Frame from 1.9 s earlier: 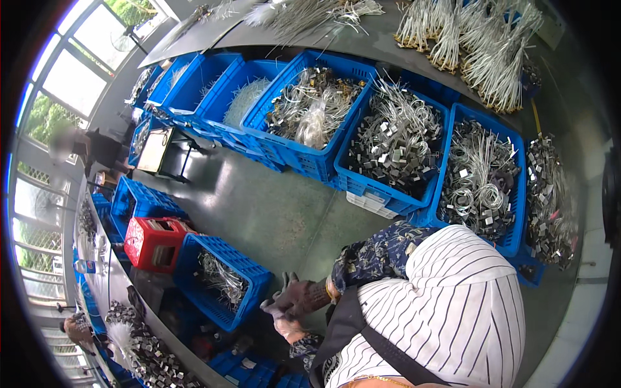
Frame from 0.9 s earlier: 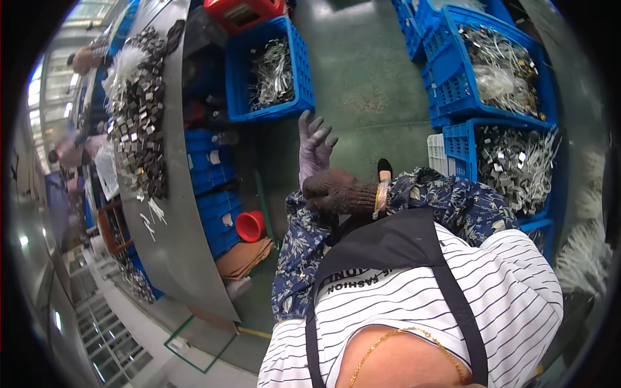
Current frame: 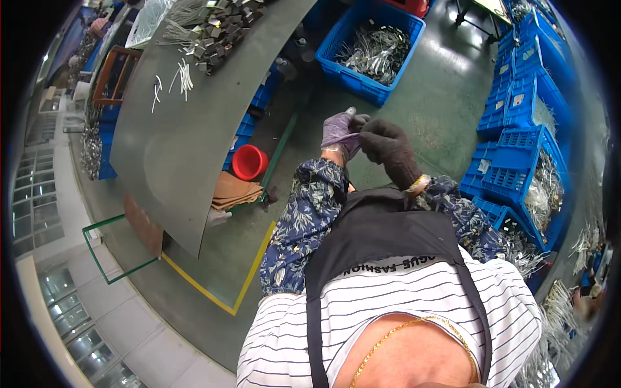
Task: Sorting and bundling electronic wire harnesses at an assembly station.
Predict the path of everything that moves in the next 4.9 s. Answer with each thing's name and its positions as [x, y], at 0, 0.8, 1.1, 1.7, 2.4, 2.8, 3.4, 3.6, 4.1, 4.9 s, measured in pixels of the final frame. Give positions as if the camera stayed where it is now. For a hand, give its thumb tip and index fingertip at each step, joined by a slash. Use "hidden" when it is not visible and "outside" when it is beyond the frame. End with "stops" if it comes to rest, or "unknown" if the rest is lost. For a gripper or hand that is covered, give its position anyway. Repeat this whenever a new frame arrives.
bunch of short white sleeves: [184, 78] [184, 78] [184, 78] [184, 78] [184, 78] [184, 78] [184, 78] [184, 78] [184, 78] [182, 59]
left hand: [354, 105]/[363, 113] [314, 93]/[307, 99] [321, 92]/[313, 94] [340, 102]/[331, 106] [247, 37]/[267, 50] [242, 37]/[259, 34] [213, 74]/[235, 73] [235, 76]/[245, 81] [195, 85]/[194, 100] [196, 67]/[194, 70]
right hand: [366, 135]/[366, 137] [307, 115]/[310, 115] [310, 100]/[313, 102] [320, 100]/[321, 95] [287, 68]/[287, 74] [284, 89]/[286, 93] [260, 121]/[258, 123] [238, 98]/[241, 105] [237, 121]/[246, 126] [262, 122]/[269, 124]

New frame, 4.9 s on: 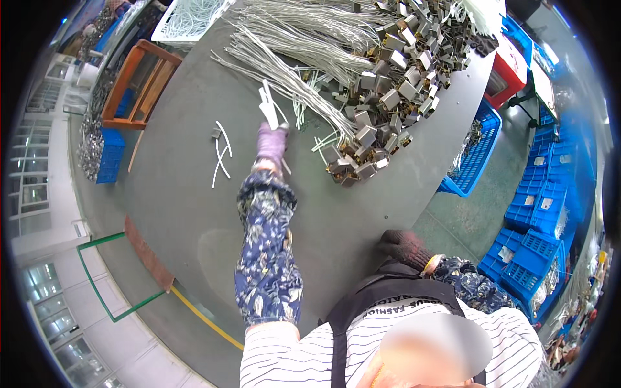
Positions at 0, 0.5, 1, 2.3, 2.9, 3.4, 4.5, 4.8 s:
bunch of short white sleeves: [269, 109] [296, 86] [255, 171] [307, 209] [249, 201] [355, 210] [248, 243] [327, 269]
wire with metal block end: hidden hidden hidden hidden [363, 178] [385, 214] [401, 270] [406, 273]
left hand: [287, 126]/[279, 128] [297, 98]/[295, 100] [268, 174]/[271, 173] [295, 197]/[296, 187] [275, 201]/[277, 201] [374, 207]/[383, 206] [255, 206]/[270, 200] [347, 243]/[361, 236]
right hand: [385, 248]/[386, 245] [385, 245]/[381, 241] [386, 234]/[384, 232] [363, 224]/[363, 223] [393, 204]/[399, 198] [413, 270]/[410, 267] [464, 282]/[467, 284] [455, 282]/[457, 284]

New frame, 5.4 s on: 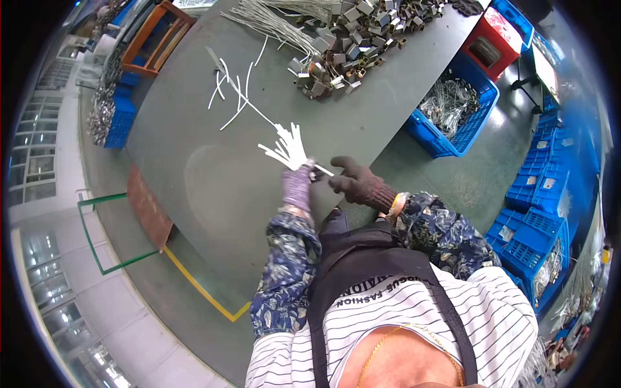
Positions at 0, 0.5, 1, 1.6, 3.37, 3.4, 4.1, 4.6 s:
bunch of short white sleeves: [290, 150] [314, 132] [259, 93] [296, 99] [324, 128] [327, 127] [238, 76] [247, 118]
wire with metal block end: hidden [334, 78] [369, 163] [373, 161] [255, 99] stops
wire with metal block end: hidden hidden hidden hidden [348, 108] [356, 131] [373, 164] [299, 139]
left hand: [315, 162]/[313, 163] [336, 143]/[344, 140] [285, 90]/[295, 87] [323, 105]/[332, 99] [340, 136]/[352, 136] [346, 134]/[359, 134] [278, 84]/[287, 79] [275, 119]/[283, 118]
right hand: [336, 182]/[341, 170] [378, 171]/[375, 166] [440, 254]/[440, 257] [436, 241]/[436, 244] [397, 204]/[399, 201] [401, 228]/[403, 225] [439, 255]/[440, 259] [398, 202]/[397, 198]

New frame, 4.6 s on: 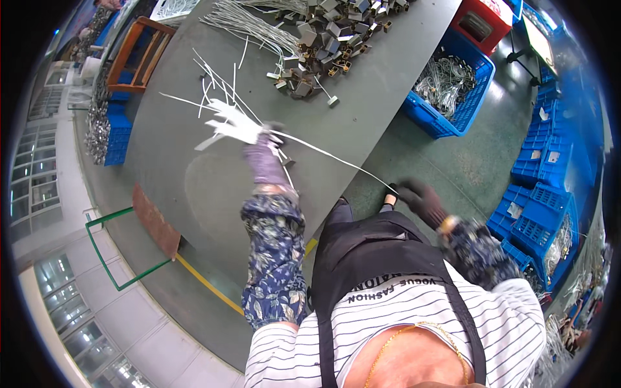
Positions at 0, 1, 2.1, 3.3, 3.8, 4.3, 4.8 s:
bunch of short white sleeves: [236, 124] [278, 96] [273, 125] [270, 89] [310, 124] [239, 94] [295, 126]
wire with metal block end: [291, 139] [239, 119] stops
wire with metal block end: hidden [398, 171] [232, 139] [282, 160] stops
wire with metal block end: hidden hidden hidden [321, 109] [342, 128] [368, 154] [384, 175]
left hand: [264, 122]/[272, 119] [305, 96]/[315, 94] [283, 143]/[283, 148] [290, 81]/[308, 81] [329, 125]/[342, 130] [262, 87]/[278, 81] [314, 123]/[323, 123]
right hand: [400, 192]/[399, 187] [452, 248]/[452, 249] [321, 161]/[327, 127] [389, 201]/[391, 194] [410, 212]/[405, 202] [458, 236]/[458, 241] [451, 228]/[452, 232]

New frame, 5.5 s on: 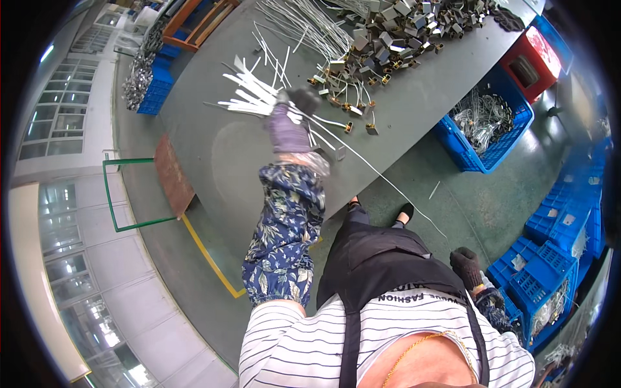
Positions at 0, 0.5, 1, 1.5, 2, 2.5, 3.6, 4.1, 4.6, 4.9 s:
bunch of short white sleeves: [254, 94] [238, 114] [244, 119] [238, 117] [251, 123] [281, 123] [273, 66] [300, 94] [337, 137] [273, 122]
wire with metal block end: [372, 168] [362, 172] [361, 171] [364, 169] [312, 141] [270, 95] stops
wire with metal block end: hidden hidden hidden hidden hidden hidden [406, 171] [396, 177] [289, 103] [282, 106]
left hand: [280, 94]/[292, 92] [257, 103]/[267, 98] [265, 112]/[275, 110] [259, 109]/[269, 107] [267, 110]/[267, 112] [302, 133]/[309, 137] [303, 67]/[313, 68] [331, 100]/[345, 100] [345, 143]/[343, 149] [295, 130]/[300, 138]

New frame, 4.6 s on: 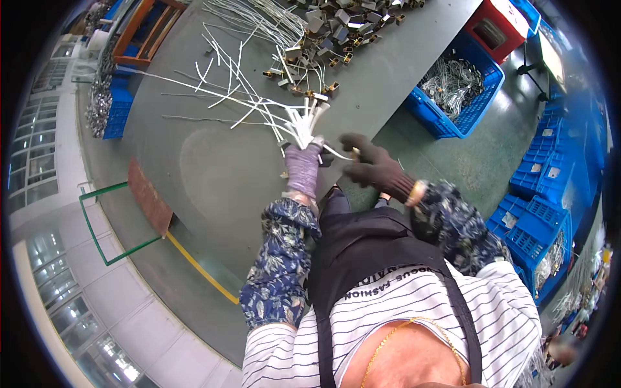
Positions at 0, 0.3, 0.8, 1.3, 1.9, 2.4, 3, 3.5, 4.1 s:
bunch of short white sleeves: [304, 127] [235, 123] [325, 103] [216, 72] [253, 112] [234, 123] [269, 119] [270, 125] [242, 127]
wire with metal block end: hidden [300, 59] [371, 139] [370, 146] [286, 117] [249, 122] [275, 116] [259, 122] [263, 144]
left hand: [314, 132]/[312, 138] [259, 128]/[265, 135] [342, 108]/[352, 111] [240, 67]/[256, 64] [287, 115]/[285, 112] [261, 119]/[269, 114] [294, 122]/[302, 125] [288, 132]/[294, 136] [260, 125]/[277, 125]
right hand: [351, 170]/[348, 144] [326, 103]/[325, 77] [435, 234]/[437, 226] [444, 239]/[447, 231] [402, 197]/[402, 183] [326, 169]/[321, 159] [344, 158]/[342, 148] [324, 167]/[318, 149] [358, 116]/[357, 108]

